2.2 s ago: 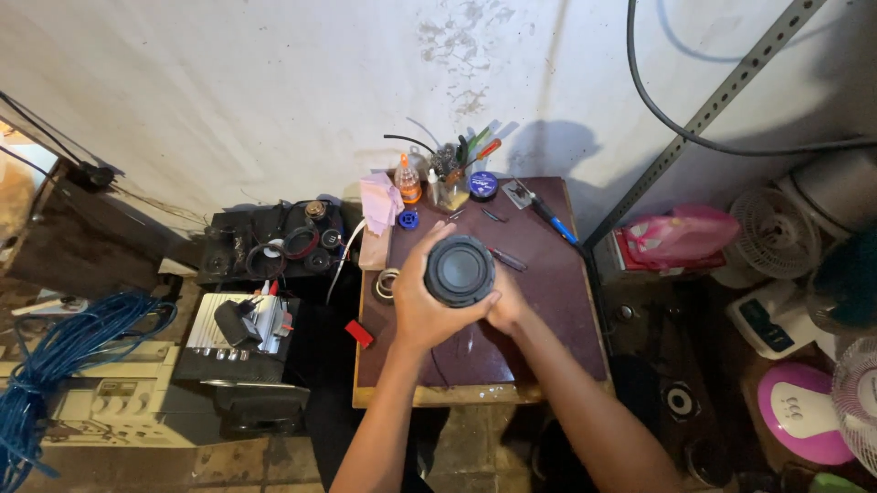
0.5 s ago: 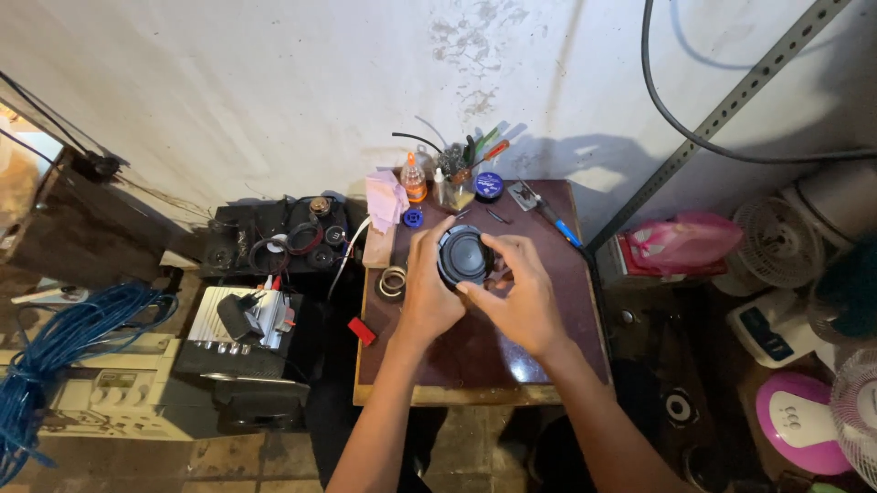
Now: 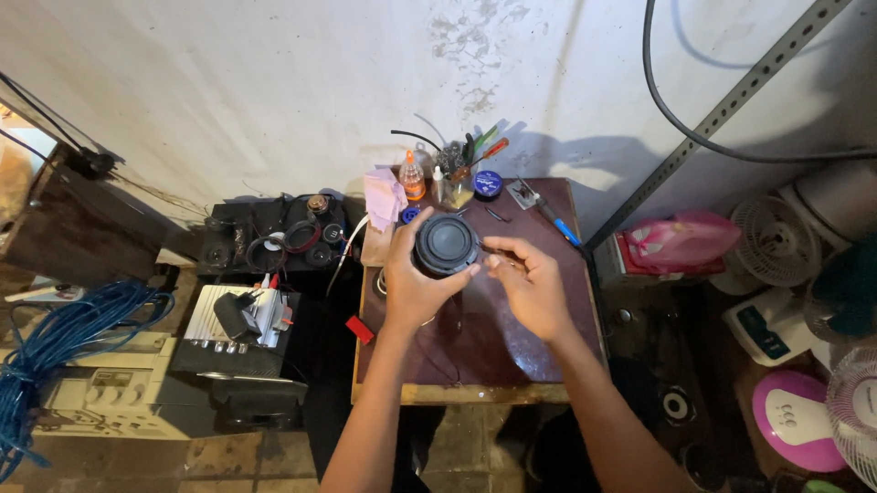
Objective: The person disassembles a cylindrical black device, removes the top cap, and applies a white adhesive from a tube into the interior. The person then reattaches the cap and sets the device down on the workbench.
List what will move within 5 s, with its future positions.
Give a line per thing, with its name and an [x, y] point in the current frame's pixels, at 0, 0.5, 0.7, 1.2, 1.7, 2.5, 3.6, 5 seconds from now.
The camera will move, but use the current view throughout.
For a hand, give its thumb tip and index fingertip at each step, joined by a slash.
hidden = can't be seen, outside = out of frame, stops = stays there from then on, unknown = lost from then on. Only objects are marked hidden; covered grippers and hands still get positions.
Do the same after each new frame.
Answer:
round black speaker cap: [445, 241] [435, 224] [435, 225] [440, 223] [452, 225] [441, 217] [442, 223] [456, 223]
left hand: [473, 271]/[430, 209] [469, 255]/[419, 204] [456, 244]/[417, 206] [447, 235]/[441, 202] [454, 238]/[445, 200] [450, 230]/[447, 192] [426, 230]/[419, 213] [418, 231]/[405, 190]
right hand: [495, 260]/[488, 240] [474, 266]/[472, 232] [461, 270]/[471, 229] [467, 274]/[474, 242] [469, 274]/[474, 243] [468, 225]/[452, 217] [471, 223]/[462, 206] [445, 244]/[471, 190]

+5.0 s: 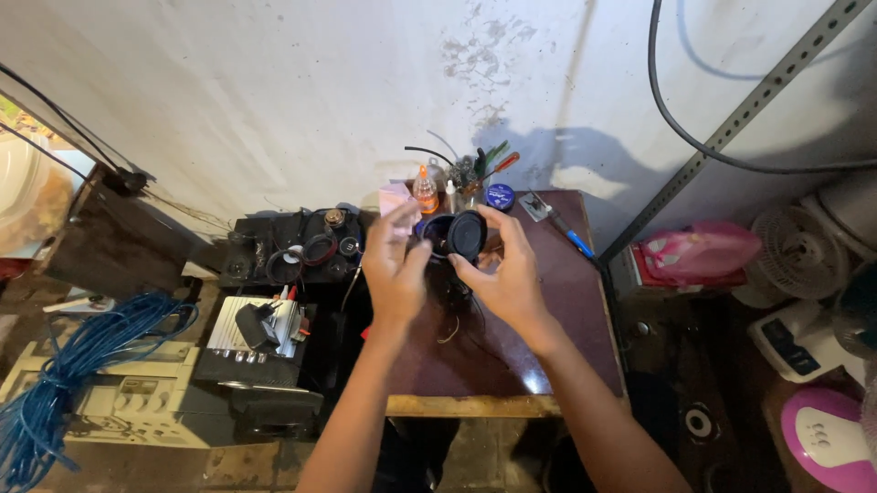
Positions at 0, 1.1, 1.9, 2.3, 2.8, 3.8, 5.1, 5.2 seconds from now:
black cylindrical speaker body: [444, 266] [497, 285] [486, 290] [474, 297] [468, 304] [475, 295] [445, 283] [446, 283]
round black speaker cap: [467, 236] [543, 268] [528, 272] [518, 282] [511, 289] [521, 276] [450, 272] [451, 271]
left hand: [430, 243]/[418, 204] [519, 303]/[477, 263] [509, 304]/[456, 275] [502, 313]/[444, 289] [496, 320]/[436, 297] [503, 309]/[445, 282] [472, 290]/[428, 256] [472, 291]/[428, 254]
right hand: [457, 256]/[483, 203] [552, 286]/[542, 243] [537, 287]/[523, 248] [528, 300]/[513, 254] [524, 307]/[506, 259] [532, 293]/[514, 252] [462, 296]/[460, 252] [465, 291]/[462, 252]

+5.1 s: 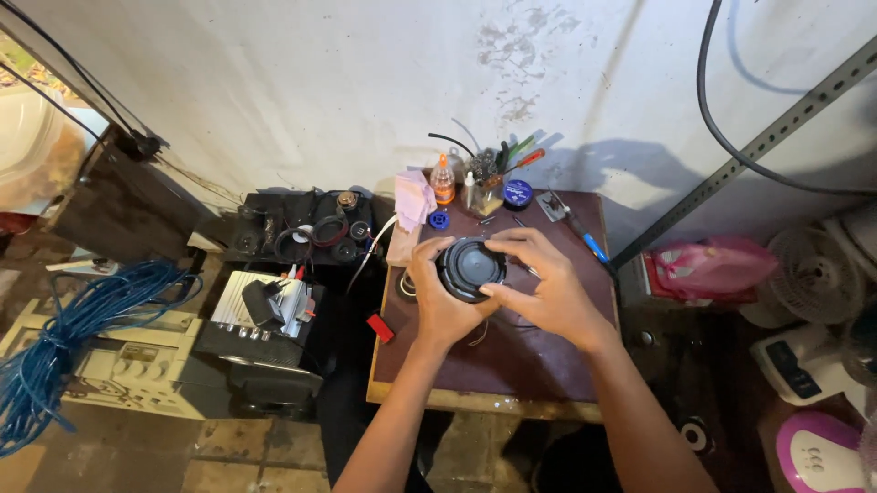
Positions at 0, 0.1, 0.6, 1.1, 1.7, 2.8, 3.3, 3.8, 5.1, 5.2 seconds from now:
black cylindrical speaker body: [469, 275] [469, 276] [482, 270] [501, 289] stops
round black speaker cap: [473, 264] [473, 264] [486, 253] [507, 277] [499, 266] stops
left hand: [492, 285]/[451, 246] [491, 286]/[451, 245] [516, 286]/[464, 233] [541, 312]/[486, 256] [533, 310]/[474, 245] [504, 279]/[509, 273] [501, 280]/[504, 278] [467, 266]/[477, 240] [485, 263]/[479, 233] [442, 268]/[441, 246]
right hand: [483, 290]/[486, 246] [486, 285]/[487, 245] [537, 298]/[544, 241] [557, 312]/[551, 304] [551, 317]/[550, 304] [565, 311]/[562, 299] stops

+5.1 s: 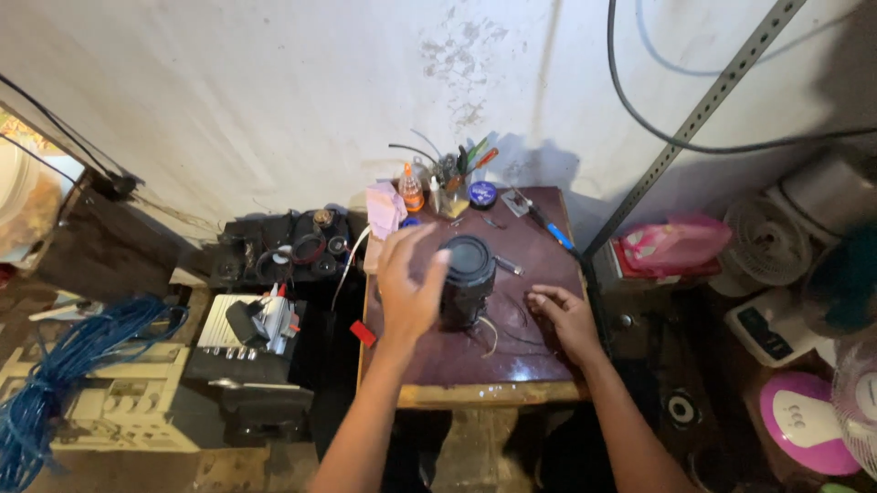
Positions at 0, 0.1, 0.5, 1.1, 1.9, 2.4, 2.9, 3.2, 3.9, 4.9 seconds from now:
white adhesive tube: hidden hidden hidden hidden hidden hidden hidden [441, 156] [553, 293] [502, 343]
small white tube cap: hidden hidden hidden hidden hidden hidden hidden hidden [590, 267] [520, 321]
left hand: [445, 252]/[436, 226] [409, 264]/[406, 243] [431, 285]/[431, 290] [432, 282]/[431, 291] [435, 283]/[433, 290] [434, 285]/[433, 291] [434, 284]/[431, 288] [435, 286]/[431, 292] [405, 319]/[402, 305] [497, 359]/[502, 364]
right hand: [540, 297]/[537, 287] [539, 299]/[537, 289] [534, 296]/[531, 287] [526, 295]/[522, 290] [434, 178]/[437, 181] [433, 172]/[438, 181] [441, 152]/[441, 156] [463, 144]/[455, 144] [591, 274]/[585, 271] [520, 321]/[504, 329]

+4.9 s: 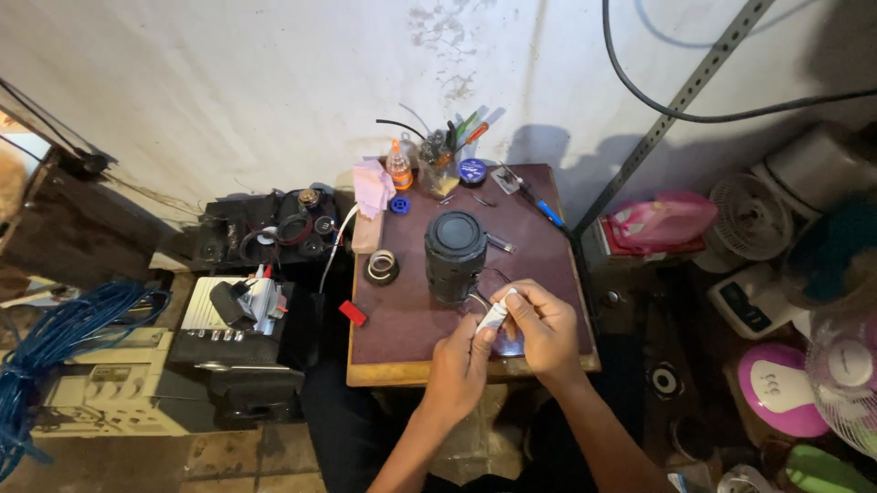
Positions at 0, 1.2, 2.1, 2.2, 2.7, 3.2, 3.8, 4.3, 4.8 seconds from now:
white adhesive tube: [493, 316] [480, 320] [485, 314] [478, 320] [465, 324] [470, 323] [504, 290] [529, 284] [528, 282]
left hand: [489, 332]/[494, 337] [473, 320]/[499, 324] [474, 313]/[488, 339] [469, 315]/[483, 338] [456, 321]/[480, 325] [462, 320]/[484, 325] [492, 289]/[506, 313] [471, 255]/[458, 217] [468, 253]/[456, 245]
right hand: [511, 294]/[496, 302] [526, 273]/[528, 261] [530, 272]/[523, 271] [552, 257]/[543, 257] [539, 261]/[539, 257] [542, 265]/[537, 257] [506, 292]/[494, 281] [538, 272]/[530, 263] [532, 271]/[526, 260]

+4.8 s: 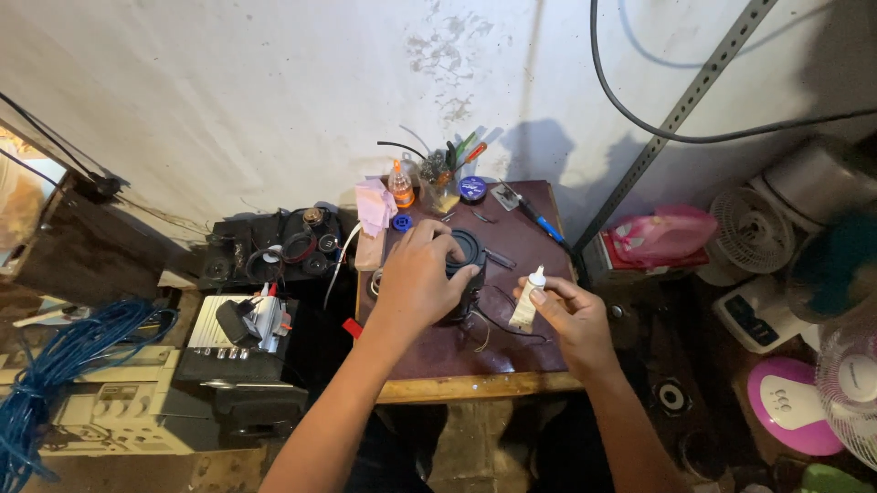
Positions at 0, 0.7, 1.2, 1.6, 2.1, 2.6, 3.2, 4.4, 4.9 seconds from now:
round black speaker cap: [460, 249] [461, 252] [463, 252] [465, 252] [465, 248] [465, 243] [454, 244] [444, 282] [450, 297]
white adhesive tube: [528, 301] [526, 303] [522, 302] [521, 294] [519, 293] [508, 271] [502, 263] [524, 261] [504, 231]
left hand: [468, 273]/[456, 265] [468, 264]/[457, 265] [468, 264]/[454, 269] [475, 262]/[466, 226] [472, 259]/[471, 227] [465, 253]/[463, 230] [460, 255]/[463, 220] [428, 293]/[453, 288] [432, 311]/[455, 307]
right hand: [531, 290]/[526, 279] [526, 293]/[518, 282] [523, 294]/[517, 283] [523, 285]/[517, 275] [522, 281]/[518, 272] [513, 251]/[497, 251] [509, 240]/[489, 242] [524, 259]/[516, 242] [499, 238]/[504, 218]

